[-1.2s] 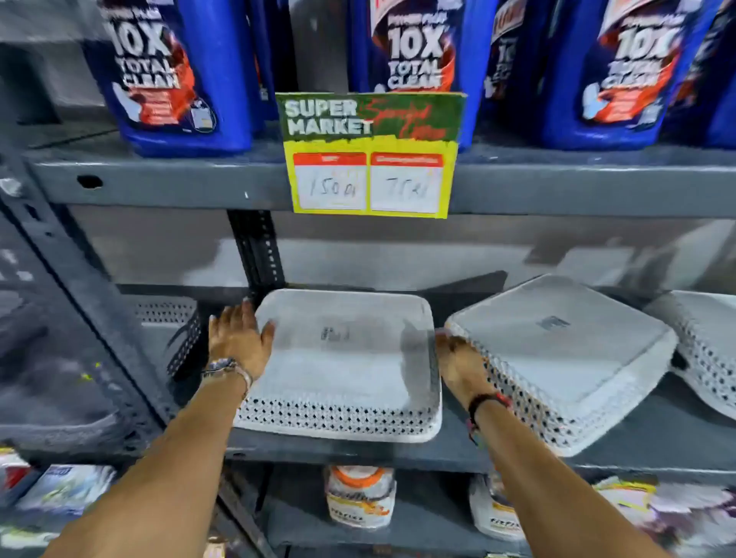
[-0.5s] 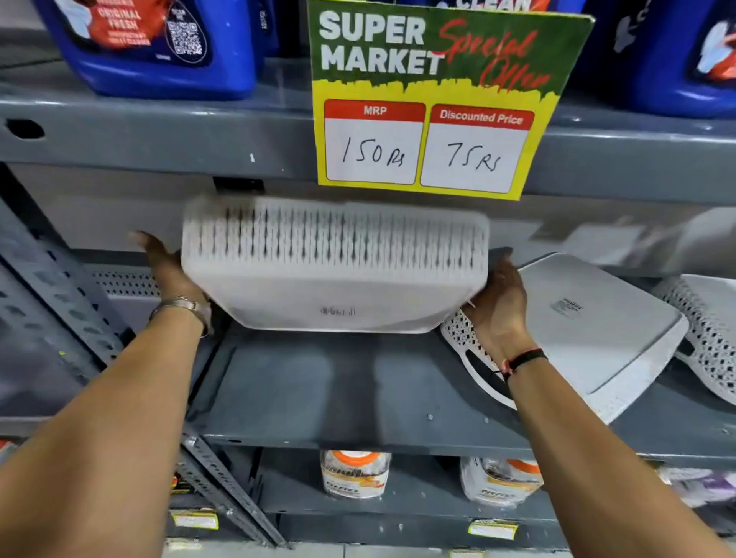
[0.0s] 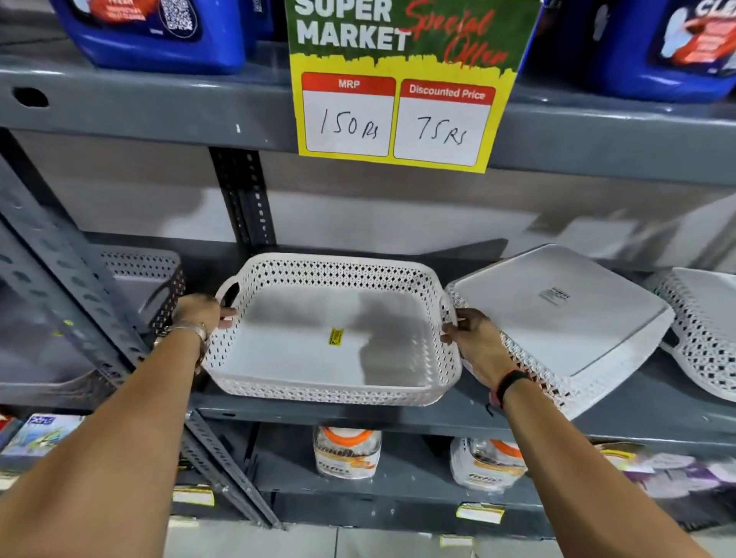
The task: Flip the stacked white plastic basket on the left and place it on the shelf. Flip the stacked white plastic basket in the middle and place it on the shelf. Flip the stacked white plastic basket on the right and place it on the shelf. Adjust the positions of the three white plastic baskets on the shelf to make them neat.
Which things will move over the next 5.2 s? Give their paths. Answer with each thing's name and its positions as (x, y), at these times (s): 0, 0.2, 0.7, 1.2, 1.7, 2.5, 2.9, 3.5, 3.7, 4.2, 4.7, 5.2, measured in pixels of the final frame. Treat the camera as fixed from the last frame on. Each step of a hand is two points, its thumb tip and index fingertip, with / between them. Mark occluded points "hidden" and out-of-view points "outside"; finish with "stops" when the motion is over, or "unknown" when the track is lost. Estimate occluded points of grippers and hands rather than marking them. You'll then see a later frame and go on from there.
white perforated plastic basket: (333, 331) (332, 333) (316, 328) stops
white perforated plastic basket: (560, 324) (560, 324) (560, 324) (566, 335) (633, 289) (588, 350) (582, 344) (582, 344) (582, 344) (582, 344) (582, 344) (572, 347)
white perforated plastic basket: (704, 328) (704, 328) (704, 328) (704, 328) (704, 328) (704, 328) outside outside outside outside outside outside
left hand: (221, 309)/(242, 313) (219, 313)/(214, 316) (416, 252)/(407, 260) (497, 302)/(470, 330) (472, 246)/(497, 263) (557, 273)/(530, 276) (724, 287)/(684, 297) (691, 235)/(679, 263) (701, 277)/(727, 289) (718, 342)/(691, 342) (599, 295)/(573, 263) (462, 326)/(441, 305)
right hand: (446, 330)/(442, 321) (443, 336)/(442, 325) (582, 243)/(580, 261) (606, 270)/(596, 283) outside/(708, 264) (722, 307)/(716, 296) outside outside outside outside (720, 324)/(711, 320) (678, 338)/(681, 311)

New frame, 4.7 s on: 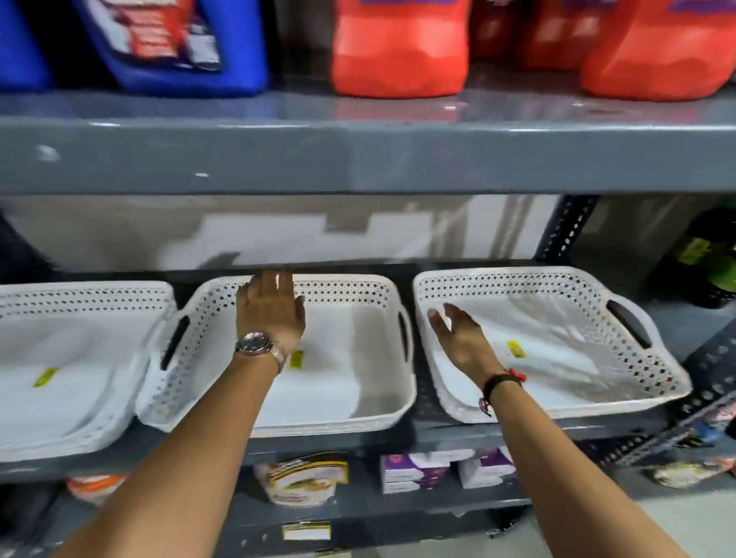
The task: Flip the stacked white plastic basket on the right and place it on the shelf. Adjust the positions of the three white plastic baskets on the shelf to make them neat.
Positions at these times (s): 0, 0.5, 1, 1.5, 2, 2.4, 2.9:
white perforated plastic basket: (290, 354) (282, 355) (280, 354) (284, 332) (282, 350) (280, 357) (281, 358)
left hand: (288, 298)/(271, 266) (162, 347)/(157, 325) (161, 345)/(160, 305) (173, 322)/(171, 290) (161, 344)/(164, 303) (156, 351)/(159, 310) (154, 354)/(158, 312)
right hand: (425, 313)/(440, 308) (397, 332)/(411, 302) (403, 333)/(402, 297) (404, 317)/(401, 281) (405, 331)/(402, 293) (407, 333)/(403, 298) (407, 334)/(403, 299)

